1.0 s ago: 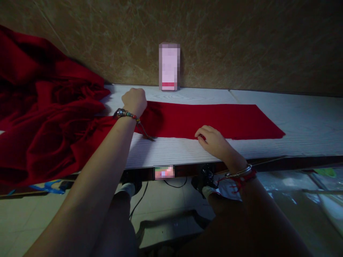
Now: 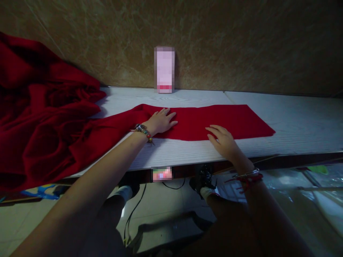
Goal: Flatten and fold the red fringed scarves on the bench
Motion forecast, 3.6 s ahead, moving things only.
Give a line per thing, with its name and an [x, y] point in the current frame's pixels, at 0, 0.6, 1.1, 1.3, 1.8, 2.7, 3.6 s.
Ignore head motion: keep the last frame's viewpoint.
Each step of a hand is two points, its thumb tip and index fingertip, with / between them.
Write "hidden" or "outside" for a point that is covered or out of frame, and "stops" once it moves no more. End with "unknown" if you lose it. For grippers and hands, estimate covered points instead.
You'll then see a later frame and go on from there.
left hand: [176, 122]/[175, 113] [175, 131]/[177, 113] [175, 136]/[171, 112] [177, 137]/[170, 115] [178, 142]/[170, 118] [177, 133]/[173, 121] [183, 123]/[177, 113]
right hand: [209, 134]/[203, 129] [212, 131]/[207, 130] [193, 132]/[191, 123] [202, 130]/[200, 121] [185, 129]/[180, 120] [190, 128]/[190, 118] [195, 121]/[193, 112]

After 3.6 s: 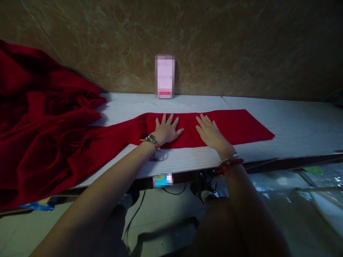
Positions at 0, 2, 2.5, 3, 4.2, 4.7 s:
left hand: [184, 128]/[178, 118] [69, 142]/[71, 128] unknown
right hand: [196, 126]/[194, 117] [178, 145]/[167, 138] [180, 139]/[170, 136] [181, 139]/[173, 136] [171, 136]/[164, 133] [174, 136]/[166, 136]

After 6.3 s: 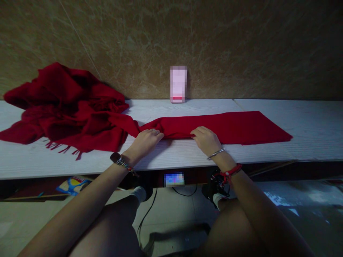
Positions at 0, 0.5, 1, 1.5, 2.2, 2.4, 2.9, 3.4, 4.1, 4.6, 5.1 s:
left hand: [157, 137]/[159, 139] [147, 129]/[151, 128] [147, 134]/[151, 132] [147, 132]/[154, 129] [138, 128]/[145, 125] [139, 127]/[142, 126] [146, 133]/[149, 130] [144, 137]/[150, 132] [147, 139]/[153, 141] [149, 138]/[153, 140] [148, 141]/[151, 142]
right hand: [194, 135]/[189, 137] [198, 135]/[193, 138] [197, 136]/[191, 139] [183, 137]/[179, 139] [181, 134]/[172, 133] [181, 135]/[172, 133] [175, 133]/[166, 130] [168, 138]/[162, 140] [174, 129]/[169, 128] [150, 120]/[150, 121] [156, 112]/[153, 111]

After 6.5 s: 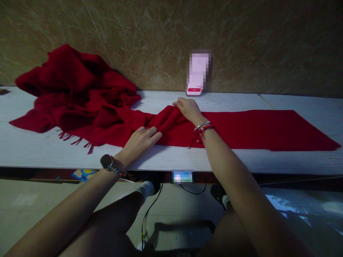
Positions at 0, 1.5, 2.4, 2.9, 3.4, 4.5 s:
left hand: [153, 135]/[157, 138] [185, 121]/[180, 114] [142, 117]/[139, 115] unknown
right hand: [173, 102]/[175, 106] [202, 134]/[201, 124] [203, 135]/[202, 124] [203, 134]/[202, 124] [203, 134]/[202, 124] [200, 142]/[185, 136]

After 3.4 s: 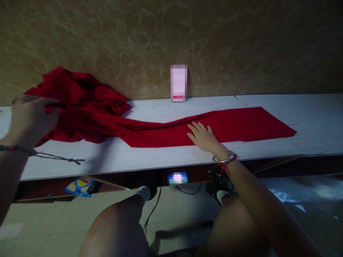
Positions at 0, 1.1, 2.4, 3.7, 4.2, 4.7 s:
left hand: [59, 107]/[56, 100] [141, 139]/[143, 135] [133, 143]/[141, 141] [147, 145]/[149, 136] [149, 147]/[150, 136] [150, 147]/[151, 136]
right hand: [188, 134]/[187, 126] [185, 140]/[172, 137] [184, 140]/[178, 143] [154, 125]/[152, 123] [149, 118]/[147, 117] [142, 118]/[143, 117]

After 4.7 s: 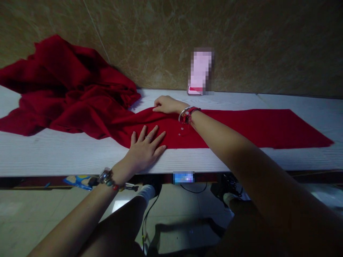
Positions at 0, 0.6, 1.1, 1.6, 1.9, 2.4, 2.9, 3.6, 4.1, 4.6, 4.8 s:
left hand: [163, 146]/[164, 133] [165, 146]/[165, 133] [165, 146]/[165, 133] [165, 146]/[165, 133] [164, 145]/[165, 134] [159, 133]/[159, 124] [142, 118]/[140, 112] [154, 124]/[154, 116] [173, 126]/[168, 113] [171, 131]/[167, 121] [171, 131]/[166, 121]
right hand: [154, 110]/[154, 110] [154, 110]/[156, 107] [161, 115]/[158, 112] [162, 108]/[158, 108] [161, 110]/[157, 108] [169, 126]/[168, 117] [187, 127]/[186, 117] [189, 128]/[187, 119] [200, 128]/[200, 116] [219, 133]/[216, 123] [241, 131]/[238, 123]

